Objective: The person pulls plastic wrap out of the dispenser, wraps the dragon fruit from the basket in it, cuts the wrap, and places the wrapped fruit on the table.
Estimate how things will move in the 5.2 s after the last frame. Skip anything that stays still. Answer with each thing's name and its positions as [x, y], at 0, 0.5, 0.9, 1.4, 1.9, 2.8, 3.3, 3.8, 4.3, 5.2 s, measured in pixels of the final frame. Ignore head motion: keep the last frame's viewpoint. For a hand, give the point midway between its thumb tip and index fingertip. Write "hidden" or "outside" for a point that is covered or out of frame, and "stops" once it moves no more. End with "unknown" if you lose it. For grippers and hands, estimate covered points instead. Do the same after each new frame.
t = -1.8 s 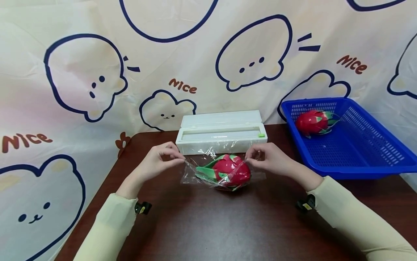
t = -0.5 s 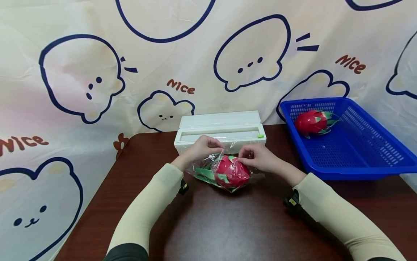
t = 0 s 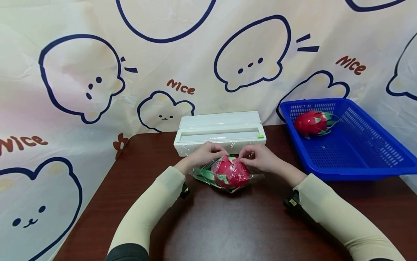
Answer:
left hand: [223, 155] [211, 153] [211, 176] [214, 170] [217, 163] [219, 162] [220, 161] [220, 162] [219, 159] [205, 147]
right hand: [235, 160] [236, 157] [230, 160] [231, 160] [231, 156] [251, 169] [238, 165] [233, 168] [231, 166] [229, 165]

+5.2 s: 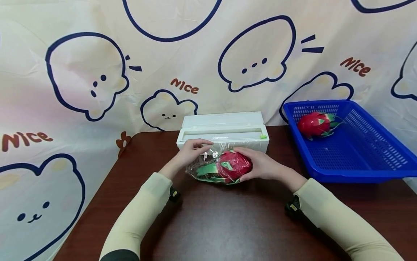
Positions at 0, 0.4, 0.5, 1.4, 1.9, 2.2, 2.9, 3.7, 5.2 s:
left hand: [208, 146] [219, 164] [220, 164] [219, 156] [218, 157] [218, 157] [221, 155] stops
right hand: [231, 165] [231, 162] [232, 161] [230, 153] [230, 141] [224, 150] [224, 151] [234, 146] [248, 153]

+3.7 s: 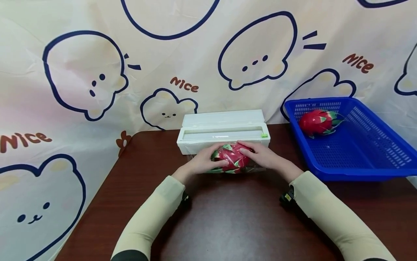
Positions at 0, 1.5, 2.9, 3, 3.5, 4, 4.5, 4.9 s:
left hand: [225, 153] [224, 153] [225, 153] [225, 153] [199, 154] [188, 169] [197, 162] [201, 167]
right hand: [235, 145] [249, 152] [229, 153] stops

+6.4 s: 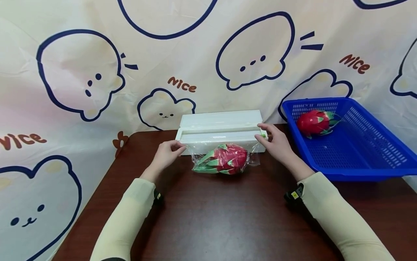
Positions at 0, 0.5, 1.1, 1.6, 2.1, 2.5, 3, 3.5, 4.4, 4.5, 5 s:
green sliding cutter tab: [263, 136] [263, 136] [263, 136] [263, 136] [263, 136] [263, 136] [263, 136] [263, 136] [261, 135] [260, 136] [248, 136]
left hand: [182, 149] [184, 149] [184, 154] [194, 141] [220, 129] [231, 124] [247, 125] [256, 133] [257, 137] [255, 137] [243, 137]

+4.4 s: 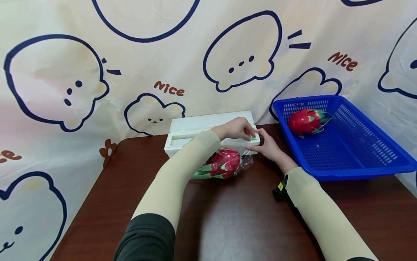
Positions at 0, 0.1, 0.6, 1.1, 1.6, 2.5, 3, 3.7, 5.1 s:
green sliding cutter tab: [253, 138] [252, 139] [239, 140] [241, 140] [236, 140] [211, 142] [189, 143] [169, 144] [167, 145]
left hand: [248, 139] [247, 139] [235, 140] [237, 141] [234, 141] [208, 144] [186, 145] [167, 146] [176, 145]

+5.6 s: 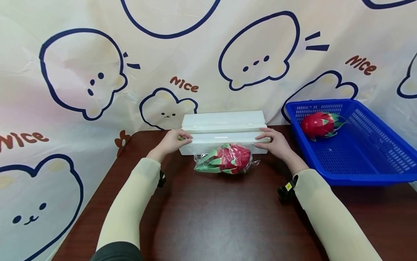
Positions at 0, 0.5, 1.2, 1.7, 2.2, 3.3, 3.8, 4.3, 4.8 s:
clear plastic wrap sheet: [228, 157] [228, 157] [227, 156] [229, 157] [230, 158] [227, 165] stops
left hand: [188, 140] [189, 144] [193, 149] [212, 159] [212, 156] [213, 163] [215, 163] [215, 168] [216, 167]
right hand: [252, 141] [254, 142] [249, 146] [243, 149] [244, 152] [232, 154] [232, 152] [233, 162] [232, 162]

